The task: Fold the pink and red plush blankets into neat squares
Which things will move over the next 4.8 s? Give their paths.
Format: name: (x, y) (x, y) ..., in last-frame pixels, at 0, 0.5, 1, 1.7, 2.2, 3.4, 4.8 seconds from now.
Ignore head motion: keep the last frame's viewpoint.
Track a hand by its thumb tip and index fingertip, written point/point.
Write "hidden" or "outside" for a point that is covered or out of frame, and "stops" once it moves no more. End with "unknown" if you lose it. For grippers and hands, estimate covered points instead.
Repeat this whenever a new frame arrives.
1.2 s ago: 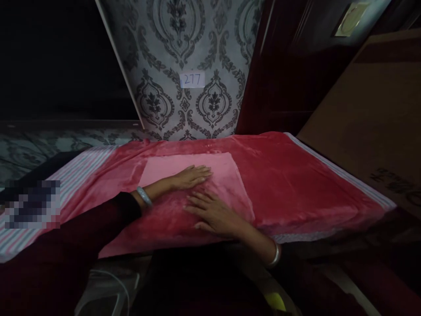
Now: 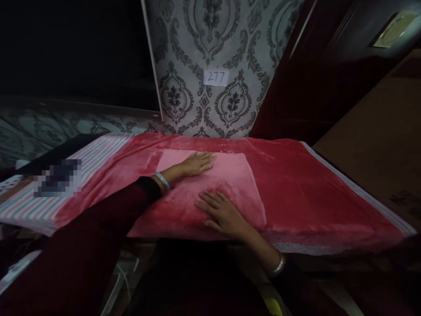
left hand: (212, 167)/(215, 159) (190, 182)/(197, 171) (185, 161)/(186, 155) (233, 200)/(245, 190) (234, 175)/(240, 166) (250, 176)/(254, 171) (209, 190)/(218, 179)
right hand: (202, 223)/(195, 204) (178, 231)/(170, 213) (178, 229)/(170, 211) (214, 238)/(202, 221) (211, 237)/(202, 219) (231, 225)/(223, 209) (207, 228)/(198, 214)

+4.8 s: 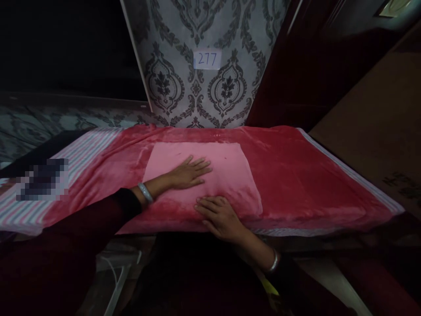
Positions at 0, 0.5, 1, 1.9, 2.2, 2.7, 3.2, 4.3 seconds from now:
pink plush blanket: (196, 181) (196, 181) (196, 181) (194, 181) (199, 131) (198, 167) stops
left hand: (205, 182)/(213, 171) (181, 154)/(180, 145) (171, 156)/(170, 148) (156, 148)/(157, 143) (140, 99)/(132, 87) (142, 185)/(147, 176) (169, 183)/(174, 167) (145, 177)/(148, 172)
right hand: (203, 221)/(193, 208) (206, 193)/(199, 181) (217, 159)/(217, 151) (240, 148)/(238, 148) (255, 109)/(261, 99) (249, 189)/(247, 181) (229, 197)/(225, 176) (246, 189)/(247, 192)

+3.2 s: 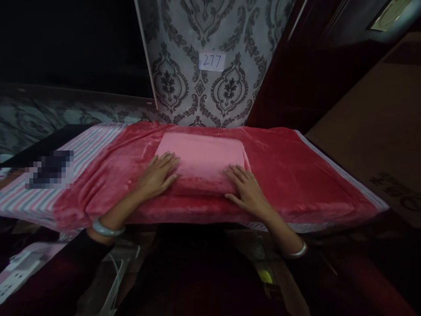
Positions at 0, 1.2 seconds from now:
left hand: (174, 175)/(178, 161) (152, 169)/(153, 165)
right hand: (230, 190)/(227, 171) (245, 183)/(247, 186)

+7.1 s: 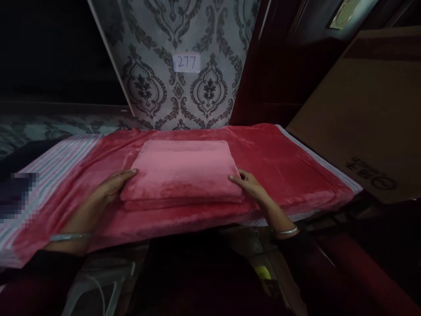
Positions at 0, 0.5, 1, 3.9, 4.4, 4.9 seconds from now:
right hand: (229, 175)/(228, 173) (237, 185)/(239, 184) (237, 184)/(241, 189) (224, 157)/(226, 160) (221, 148)/(221, 149) unknown

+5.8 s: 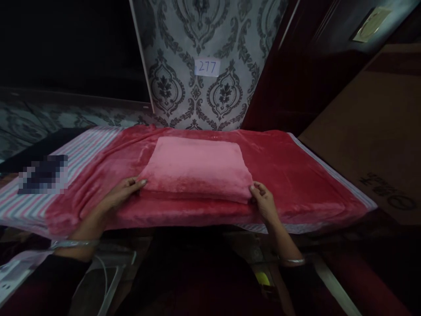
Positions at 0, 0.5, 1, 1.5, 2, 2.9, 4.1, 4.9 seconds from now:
left hand: (150, 182)/(140, 189) (154, 161)/(152, 159) (183, 162)/(180, 150) (182, 154)/(178, 145) (188, 149)/(184, 143) (172, 152)/(164, 145) (175, 186)/(175, 171) (145, 196)/(158, 181)
right hand: (249, 185)/(249, 184) (241, 172)/(243, 161) (217, 163)/(222, 154) (216, 153)/(220, 147) (217, 149)/(219, 145) (216, 151)/(220, 146) (233, 178)/(233, 168) (246, 180)/(247, 169)

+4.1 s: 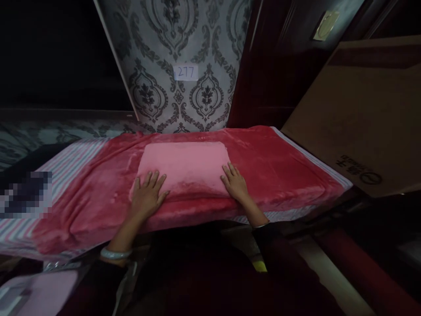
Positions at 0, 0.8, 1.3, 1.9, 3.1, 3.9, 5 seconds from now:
left hand: (167, 191)/(165, 176) (136, 204)/(148, 187) (198, 183)/(196, 169) (198, 187)/(197, 173) (170, 156)/(163, 152) (201, 209)/(203, 190) (189, 211)/(184, 193)
right hand: (222, 176)/(222, 167) (233, 177)/(234, 166) (203, 172)/(200, 162) (203, 176)/(200, 166) (205, 151)/(205, 149) (180, 169)/(175, 158) (155, 179)/(146, 170)

